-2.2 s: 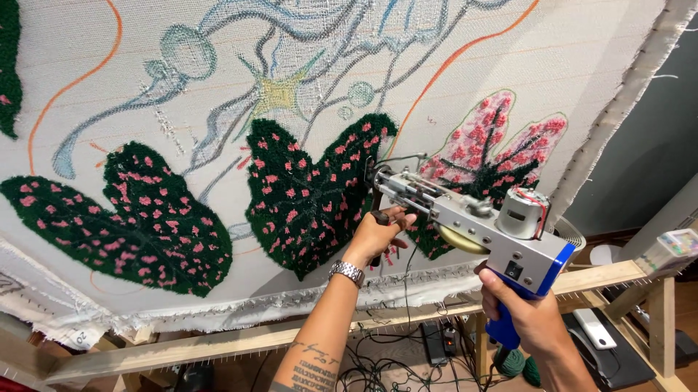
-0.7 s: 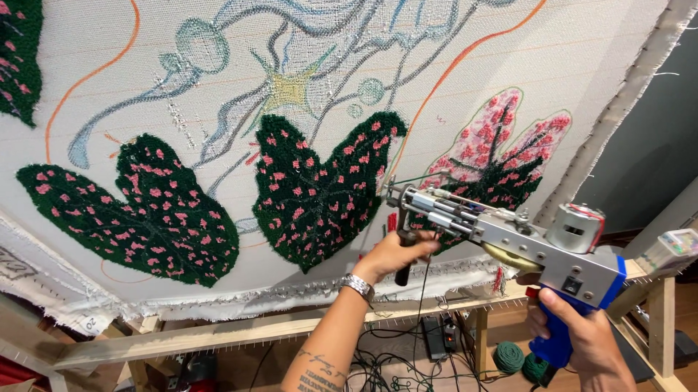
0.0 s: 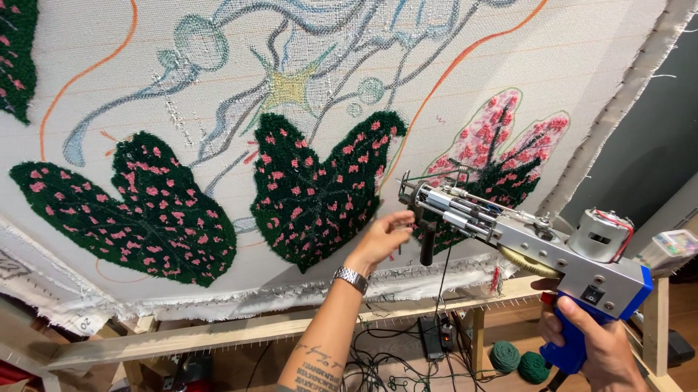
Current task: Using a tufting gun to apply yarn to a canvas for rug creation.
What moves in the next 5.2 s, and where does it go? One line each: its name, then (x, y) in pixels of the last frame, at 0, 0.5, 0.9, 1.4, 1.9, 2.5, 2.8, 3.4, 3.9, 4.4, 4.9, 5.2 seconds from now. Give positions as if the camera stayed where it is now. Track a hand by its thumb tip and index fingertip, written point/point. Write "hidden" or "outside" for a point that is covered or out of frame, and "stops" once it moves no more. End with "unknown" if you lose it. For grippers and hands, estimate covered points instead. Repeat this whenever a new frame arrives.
silver and blue tufting gun: (537, 250) (509, 249) (502, 248) (498, 246) (475, 241) (471, 238) (474, 234) (481, 230) (485, 228) (520, 241) (540, 238) (534, 240)
left hand: (407, 232)/(408, 215) (441, 245)/(443, 249) (433, 260)/(433, 258) (440, 258)/(430, 256) (425, 243)/(424, 239) (418, 237)/(416, 231) (419, 234)/(415, 225) (419, 227)/(414, 218) (423, 221)/(415, 210) (440, 232)/(444, 228) (442, 238)/(440, 240) (435, 246)/(434, 249)
right hand: (562, 297)/(557, 291) (532, 298)/(531, 297) (527, 299)/(526, 297) (521, 294)/(520, 292) (489, 289)/(489, 285) (481, 283)/(483, 288) (482, 279)/(485, 281) (488, 276)/(489, 276) (494, 275)/(495, 276) (544, 294)/(535, 288) (567, 289)/(547, 273) (564, 294)/(544, 281)

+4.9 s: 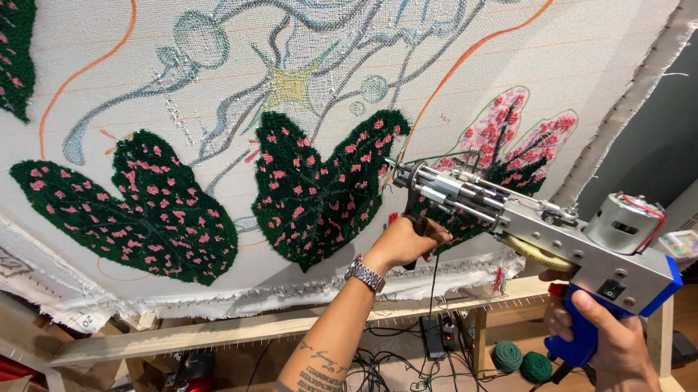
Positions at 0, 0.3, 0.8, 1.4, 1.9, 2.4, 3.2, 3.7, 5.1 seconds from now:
silver and blue tufting gun: (548, 240) (542, 242) (537, 246) (524, 248) (507, 247) (499, 247) (479, 243) (483, 233) (515, 239)
left hand: (447, 238)/(445, 240) (440, 246)/(439, 249) (448, 244)/(450, 236) (432, 255)/(443, 253) (431, 257)/(437, 257) (429, 254)/(436, 253) (421, 234)/(419, 231) (425, 228)/(419, 221) (442, 230)/(438, 232)
right hand: (575, 292)/(554, 275) (572, 296)/(551, 283) (558, 297)/(546, 295) (550, 300)/(543, 298) (530, 295)/(528, 301) (522, 292)/(521, 298) (486, 290)/(485, 292) (495, 283)/(488, 283) (540, 292)/(535, 285)

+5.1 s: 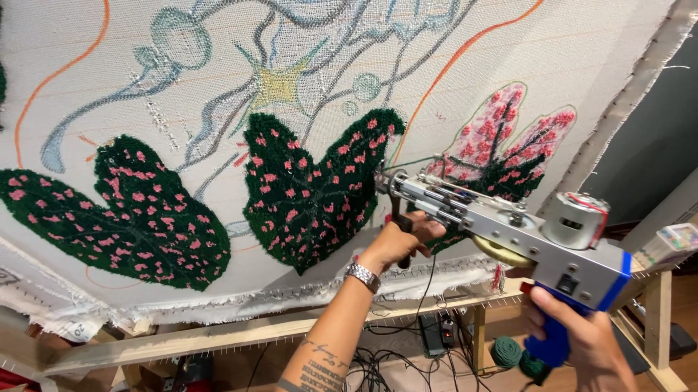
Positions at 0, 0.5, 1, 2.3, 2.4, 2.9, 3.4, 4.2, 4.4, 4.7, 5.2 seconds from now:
silver and blue tufting gun: (513, 237) (548, 247) (532, 244) (539, 250) (537, 251) (518, 255) (509, 252) (475, 247) (476, 246) (481, 238) (485, 234)
left hand: (438, 230)/(435, 231) (451, 231)/(459, 231) (443, 236)/(445, 235) (435, 243)/(428, 217) (446, 247)/(441, 222) (444, 254)/(446, 251) (440, 253)/(441, 252) (417, 241)/(418, 233) (421, 236)/(418, 234) (423, 232)/(420, 228) (422, 227)/(423, 222)
right hand: (539, 292)/(533, 284) (577, 303)/(554, 287) (564, 303)/(550, 291) (569, 306)/(551, 293) (569, 308)/(555, 294) (543, 312)/(541, 304) (534, 310)/(532, 305) (494, 305)/(492, 303) (493, 302)/(487, 294) (496, 296)/(489, 292) (500, 292)/(492, 286)

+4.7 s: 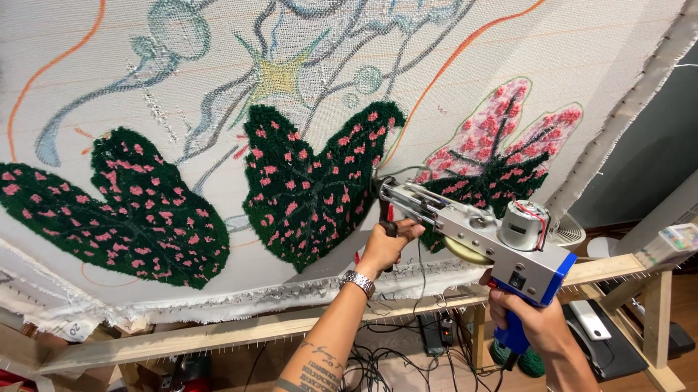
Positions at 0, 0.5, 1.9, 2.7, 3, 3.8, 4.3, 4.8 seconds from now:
silver and blue tufting gun: (480, 235) (484, 231) (522, 241) (564, 243) (548, 244) (542, 241) (542, 241) (551, 245)
left hand: (421, 228)/(418, 224) (420, 223)/(421, 219) (446, 231)/(451, 227) (453, 229)/(453, 230) (447, 240)/(456, 237) (440, 237)/(453, 235) (443, 239)/(454, 237) (448, 246)/(460, 243)
right hand: (494, 293)/(487, 289) (498, 290)/(490, 283) (551, 308)/(546, 291) (583, 313)/(576, 264) (580, 313)/(560, 278) (569, 302)/(548, 290) (569, 304)/(549, 290) (581, 307)/(561, 284)

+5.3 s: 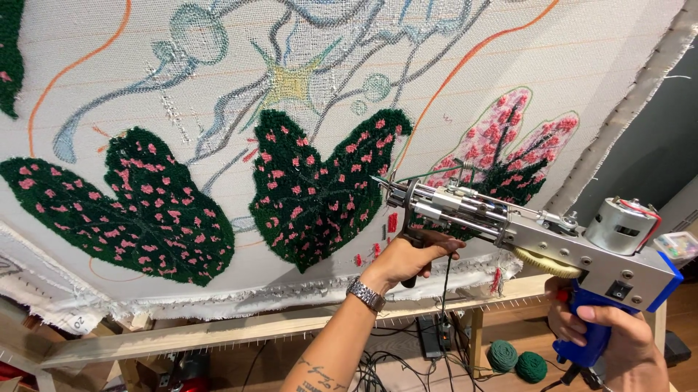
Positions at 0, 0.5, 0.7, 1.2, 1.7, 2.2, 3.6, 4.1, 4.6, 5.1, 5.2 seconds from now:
silver and blue tufting gun: (554, 247) (552, 245) (551, 245) (530, 240) (517, 234) (499, 235) (485, 241) (485, 238) (528, 255) (556, 262) (546, 258)
left hand: (450, 245)/(461, 244) (446, 244)/(458, 246) (442, 243)/(453, 250) (443, 242)/(444, 246) (442, 237)/(437, 245) (432, 227)/(432, 234) (424, 225)/(421, 238) (424, 218)/(423, 215) (453, 229)/(455, 222) (467, 233)/(472, 226) (458, 238)/(462, 223)
right hand: (588, 309)/(566, 285) (584, 308)/(561, 282) (582, 309)/(555, 285) (561, 303)/(542, 286) (549, 300)/(530, 288) (523, 308)/(513, 301) (496, 317)/(487, 298) (495, 312)/(485, 289) (557, 337)/(545, 320) (586, 336)/(572, 320) (580, 333)/(559, 311)

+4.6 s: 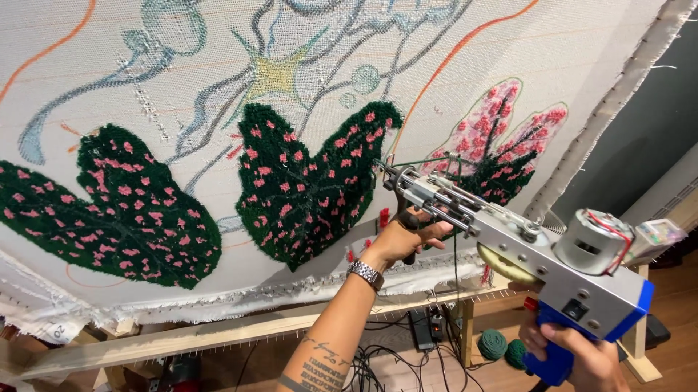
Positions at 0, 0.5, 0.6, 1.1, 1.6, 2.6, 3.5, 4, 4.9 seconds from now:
silver and blue tufting gun: (521, 248) (549, 254) (540, 251) (408, 244) (382, 269) (392, 294) (406, 299) (404, 303) (400, 311)
left hand: (447, 225)/(448, 217) (462, 229)/(466, 221) (452, 234)/(456, 217) (340, 269)/(347, 256) (323, 296)/(332, 287) (331, 319)/(336, 322) (338, 324)/(341, 319) (337, 324)/(343, 322) (336, 328)/(339, 329)
right hand: (551, 329)/(538, 312) (579, 327)/(564, 311) (573, 325)/(552, 303) (491, 182)/(443, 194) (400, 161)/(399, 156) (382, 185)/(392, 180) (399, 191)/(406, 191) (390, 199)/(381, 167) (365, 175)/(372, 172)

